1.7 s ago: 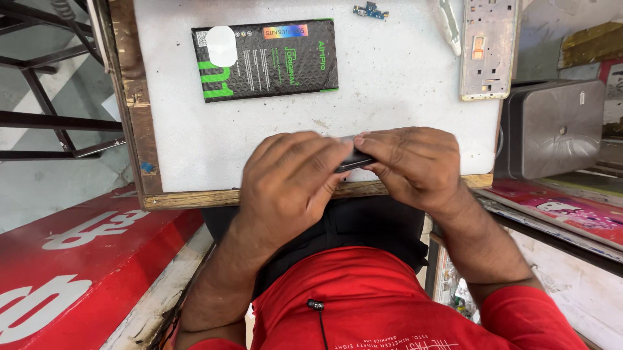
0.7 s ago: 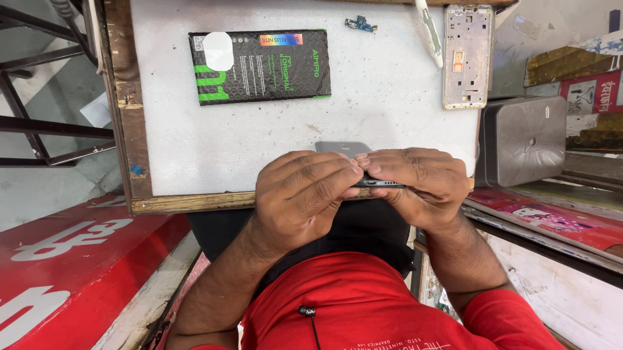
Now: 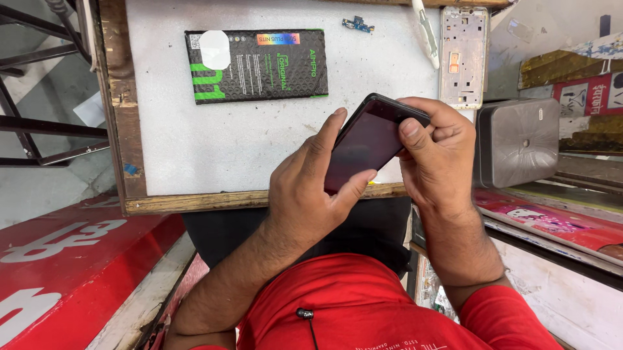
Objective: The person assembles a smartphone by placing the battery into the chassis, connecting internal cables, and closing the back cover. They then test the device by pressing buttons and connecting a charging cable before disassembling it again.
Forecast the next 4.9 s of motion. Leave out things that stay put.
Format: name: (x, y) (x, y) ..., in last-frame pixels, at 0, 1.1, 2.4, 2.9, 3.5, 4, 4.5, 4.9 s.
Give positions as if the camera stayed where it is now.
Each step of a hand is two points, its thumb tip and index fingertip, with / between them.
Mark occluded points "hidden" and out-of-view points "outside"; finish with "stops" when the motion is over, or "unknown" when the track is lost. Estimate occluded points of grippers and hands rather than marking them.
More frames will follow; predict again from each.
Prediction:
black smartphone: (368, 144) (351, 142) (370, 151) (370, 154) (351, 129) (349, 129) (346, 133) (339, 127)
left hand: (374, 175)/(341, 109) (370, 165)/(317, 102) (376, 166)/(340, 117) (377, 166)/(342, 115) (388, 157)/(318, 81) (383, 154)/(315, 84) (379, 156)/(313, 87) (371, 155)/(304, 87)
right hand: (411, 126)/(402, 109) (390, 154)/(391, 133) (411, 167)/(410, 151) (412, 173)/(410, 157) (382, 137)/(388, 125) (383, 134)/(387, 125) (379, 141)/(385, 138) (376, 150)/(374, 137)

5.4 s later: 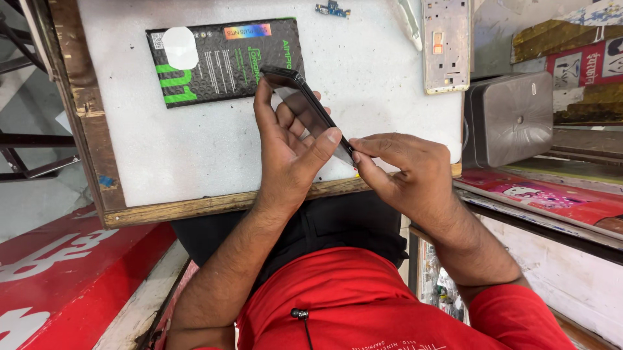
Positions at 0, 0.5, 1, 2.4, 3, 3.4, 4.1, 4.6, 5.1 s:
black smartphone: (310, 115) (309, 113) (367, 131) (309, 119) (305, 111) (307, 107) (305, 113) (304, 115) (306, 110)
left hand: (331, 135)/(269, 80) (341, 135)/(268, 74) (344, 157)/(336, 136) (340, 144)/(274, 81) (335, 136)/(272, 75) (349, 148)/(269, 80) (359, 142)/(270, 82) (356, 142)/(264, 82) (348, 147)/(272, 75)
right hand: (357, 155)/(355, 142) (361, 159)/(361, 145) (374, 142)/(392, 92) (353, 145)/(350, 129) (357, 145)/(350, 127) (357, 137)/(352, 122) (343, 142)/(350, 135) (345, 143)/(352, 136) (361, 151)/(361, 140)

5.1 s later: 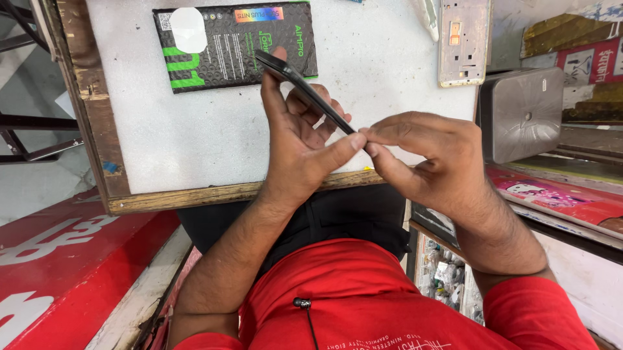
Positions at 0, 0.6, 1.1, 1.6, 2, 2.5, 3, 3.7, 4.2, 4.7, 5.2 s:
black smartphone: (313, 99) (313, 102) (325, 112) (325, 111) (319, 107) (317, 109) (321, 117) (321, 118) (313, 96) (315, 101) (311, 108)
left hand: (355, 139)/(277, 61) (359, 142)/(280, 57) (375, 143)/(292, 68) (375, 149)/(293, 69) (369, 147)/(287, 59) (372, 141)/(287, 70) (369, 141)/(285, 74) (370, 142)/(283, 75) (358, 143)/(276, 61) (345, 135)/(279, 55) (348, 138)/(278, 60)
right hand: (370, 143)/(370, 132) (372, 139)/(366, 124) (358, 130)/(361, 115) (360, 135)/(361, 118) (356, 138)/(355, 118) (357, 133)/(360, 119) (352, 133)/(359, 124) (357, 131)/(360, 126) (353, 131)/(350, 116) (350, 155)/(354, 124) (347, 140)/(355, 132)

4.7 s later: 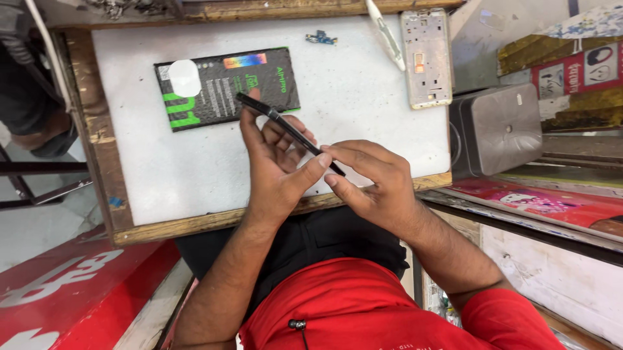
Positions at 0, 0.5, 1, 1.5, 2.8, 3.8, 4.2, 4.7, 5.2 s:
black smartphone: (292, 131) (290, 138) (292, 133) (295, 141) (293, 139) (327, 169) (278, 144) (273, 143) (277, 158)
left hand: (323, 158)/(257, 95) (324, 160)/(257, 98) (331, 165)/(267, 103) (340, 163)/(267, 104) (336, 161)/(266, 102) (311, 174)/(313, 158) (284, 149)/(238, 101) (292, 150)/(252, 120) (303, 164)/(248, 121)
right hand: (328, 175)/(328, 148) (325, 162)/(330, 155) (340, 162)/(334, 146) (332, 156)/(331, 144) (325, 163)/(327, 153) (340, 176)/(336, 157) (304, 167)/(310, 147) (303, 161)/(314, 158) (307, 178)/(309, 160)

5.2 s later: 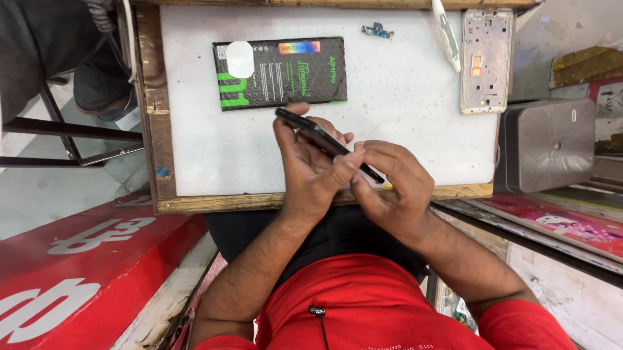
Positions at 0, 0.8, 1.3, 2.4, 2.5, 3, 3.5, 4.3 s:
black smartphone: (329, 145) (337, 136) (380, 152) (381, 152) (381, 158) (381, 161) (353, 126) (347, 133)
left hand: (355, 155)/(306, 104) (356, 152)/(319, 111) (372, 163)/(374, 142) (377, 161)/(369, 151) (375, 167)/(368, 159) (378, 166)/(378, 154) (334, 136)/(329, 119) (370, 166)/(323, 101)
right hand: (354, 169)/(362, 151) (357, 160)/(367, 139) (385, 164)/(383, 142) (391, 168)/(393, 145) (394, 171)/(395, 151) (393, 174)/(390, 155) (378, 162)/(378, 134) (363, 161)/(374, 127)

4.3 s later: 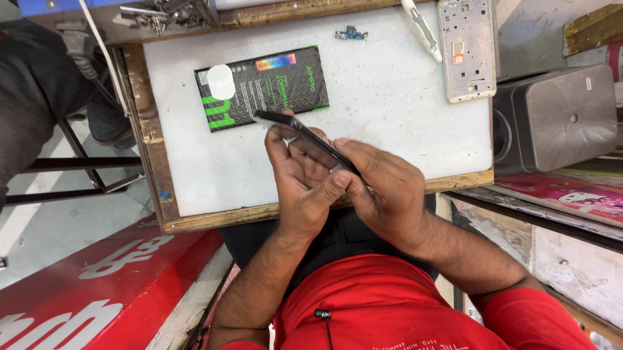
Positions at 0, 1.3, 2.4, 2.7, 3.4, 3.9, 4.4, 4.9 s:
black smartphone: (316, 146) (329, 147) stops
left hand: (342, 175)/(292, 117) (355, 179)/(294, 104) (356, 175)/(298, 104) (359, 176)/(300, 104) (355, 174)/(295, 105) stops
right hand: (336, 171)/(339, 138) (359, 159)/(357, 152) (362, 156)/(360, 152) stops

